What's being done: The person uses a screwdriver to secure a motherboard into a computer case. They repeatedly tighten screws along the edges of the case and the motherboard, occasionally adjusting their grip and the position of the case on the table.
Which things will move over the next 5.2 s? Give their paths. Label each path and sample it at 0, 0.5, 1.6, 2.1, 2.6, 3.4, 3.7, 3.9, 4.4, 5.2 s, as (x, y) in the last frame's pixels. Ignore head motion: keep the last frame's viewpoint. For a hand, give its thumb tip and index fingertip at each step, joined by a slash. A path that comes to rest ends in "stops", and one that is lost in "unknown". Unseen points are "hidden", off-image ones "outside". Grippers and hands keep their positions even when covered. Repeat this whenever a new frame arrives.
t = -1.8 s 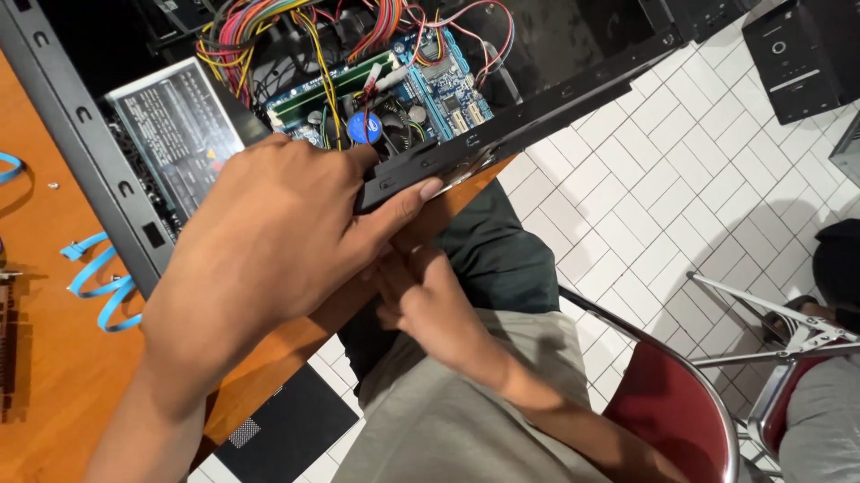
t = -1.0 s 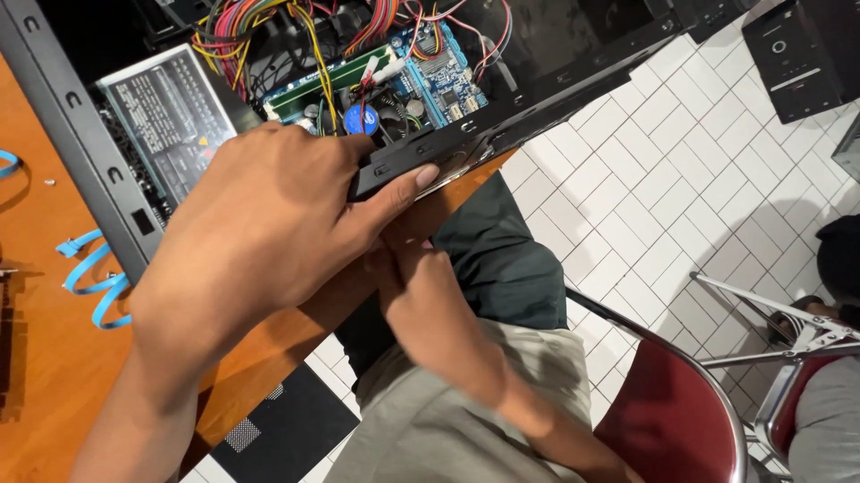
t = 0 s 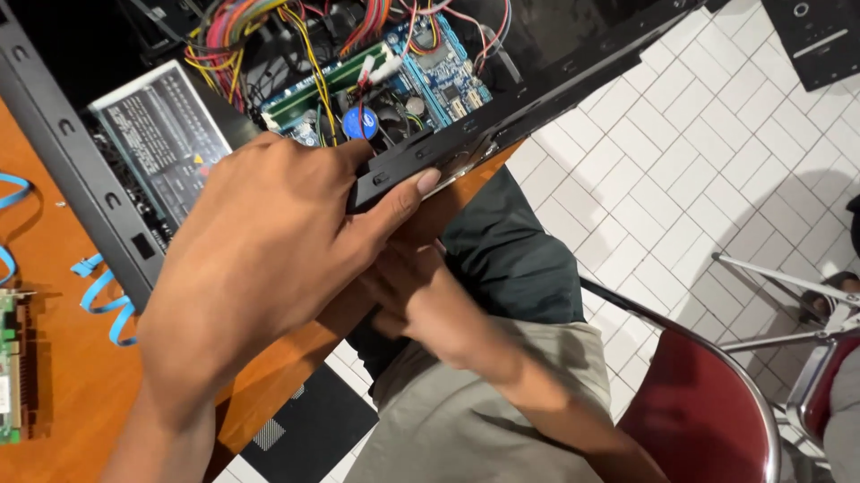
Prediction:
red and black screwdriver: (423, 306) (421, 300) hidden (434, 304) (438, 312) (436, 314) (435, 315) (435, 315) (436, 292) hidden
left hand: (424, 187)/(326, 229) (427, 185)/(331, 218) (436, 207)/(308, 256) (435, 198)/(314, 238) (439, 191)/(346, 231) (439, 198)/(351, 233) (447, 189)/(353, 234) (446, 181)/(362, 228) (448, 182)/(352, 221) (448, 184)/(363, 217)
right hand: (380, 245)/(385, 275) (381, 252)/(381, 269) (389, 256)/(376, 250) (402, 251)/(395, 276) (393, 261)/(393, 275) (384, 265)/(374, 281) (381, 263)/(375, 269) (394, 253)/(410, 278) (401, 240)/(422, 278) (395, 255)/(395, 270)

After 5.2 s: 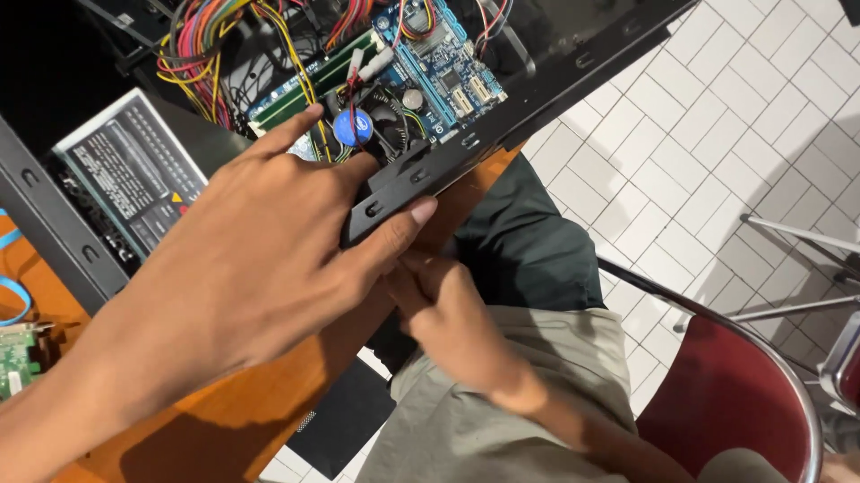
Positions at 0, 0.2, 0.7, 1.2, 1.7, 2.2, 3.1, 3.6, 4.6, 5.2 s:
red and black screwdriver: hidden hidden hidden hidden (440, 319) hidden hidden hidden (434, 309) (416, 288)
left hand: (430, 207)/(341, 246) (434, 214)/(340, 255) (421, 215)/(329, 237) (437, 209)/(344, 251) (434, 210)/(337, 235) (439, 206)/(321, 256) (428, 201)/(323, 232) (423, 199)/(306, 243) (421, 194)/(318, 231) (421, 201)/(332, 235)
right hand: (387, 270)/(390, 283) (415, 294)/(401, 260) (386, 255)/(395, 305) (380, 257)/(386, 275) (381, 245)/(410, 302) (398, 277)/(372, 243) (380, 248)/(381, 276) (377, 244)/(391, 274) (398, 248)/(406, 292) (390, 269)/(380, 291)

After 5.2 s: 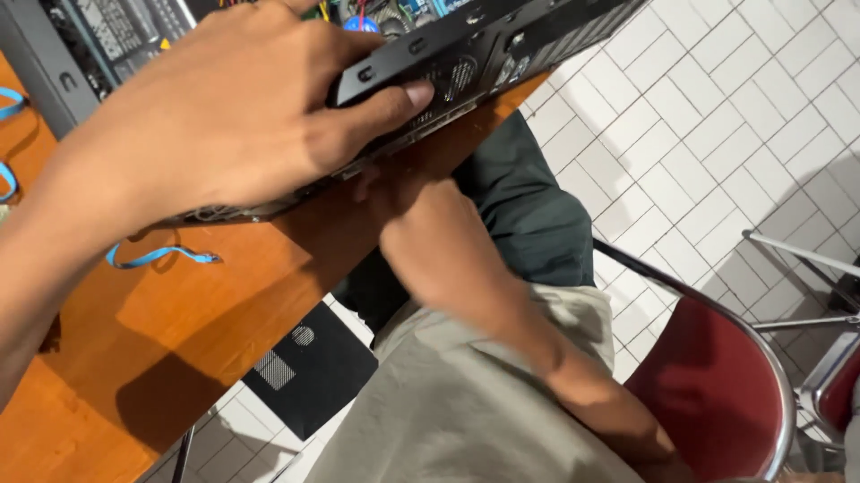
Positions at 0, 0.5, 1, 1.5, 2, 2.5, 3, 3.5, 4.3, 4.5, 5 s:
red and black screwdriver: (403, 204) (392, 191) (402, 205) (413, 221) (392, 230) (398, 225) (385, 224) (393, 219) (396, 218) (390, 217) (385, 189)
left hand: (417, 92)/(321, 119) (409, 83)/(313, 111) (410, 78)/(352, 73) (431, 72)/(284, 87) (366, 233)/(414, 236) (385, 220)/(423, 234) (368, 213)/(409, 242) (388, 206)/(415, 228) (377, 197)/(412, 211) (371, 193)/(405, 222) (398, 195)/(406, 207)
right hand: (379, 179)/(366, 204) (370, 173)/(363, 175) (389, 191)/(376, 196) (381, 146)/(361, 184) (354, 156)/(314, 209) outside (241, 76)/(338, 111) (360, 46)/(299, 93) (221, 75)/(289, 141) (221, 103)/(282, 174) (292, 91)/(299, 107)

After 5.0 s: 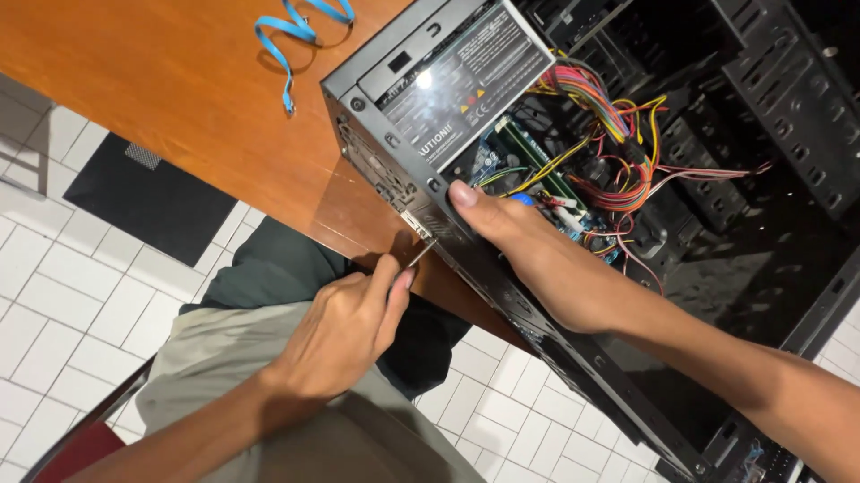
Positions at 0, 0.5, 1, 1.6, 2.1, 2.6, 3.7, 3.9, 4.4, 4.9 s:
red and black screwdriver: (404, 270) (394, 279) (400, 274) (403, 283) (398, 275) (405, 268) (408, 257) (413, 252) (403, 268) (386, 296)
left hand: (404, 284)/(394, 292) (402, 257)/(382, 305) (400, 264)/(400, 297) (408, 262)/(374, 313) (405, 257)/(362, 303) (409, 254)/(366, 303) (412, 243)/(387, 291) (418, 267)/(400, 282) (413, 246)/(411, 284) (421, 248)/(416, 285)
right hand: (469, 203)/(452, 184) (467, 204)/(458, 184) (465, 208)/(423, 218) (445, 197)/(404, 219) (448, 197)/(402, 219) (478, 220)/(450, 188) (452, 190)/(440, 256) (456, 193)/(422, 252) (455, 198)/(413, 204) (456, 199)/(418, 219)

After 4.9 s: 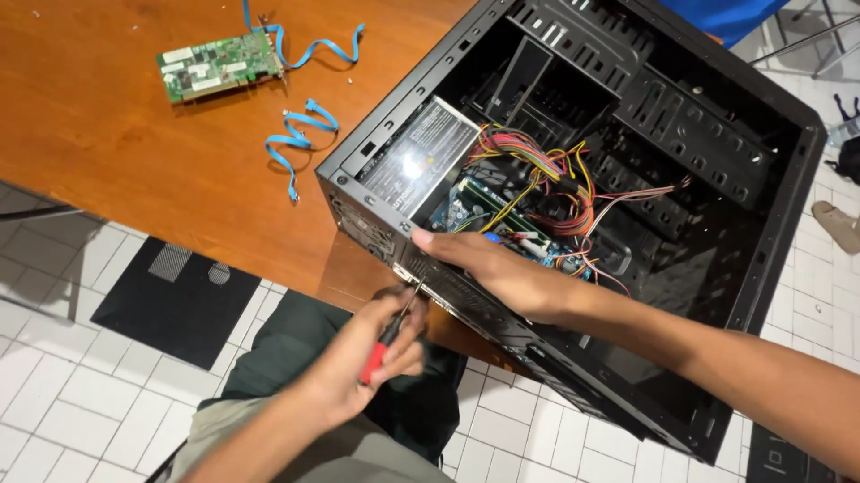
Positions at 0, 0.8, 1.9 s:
left hand: (410, 291)/(410, 322) (416, 285)/(421, 319) (269, 117)/(273, 92)
right hand: (425, 241)/(402, 264) (420, 228)/(408, 243) unknown

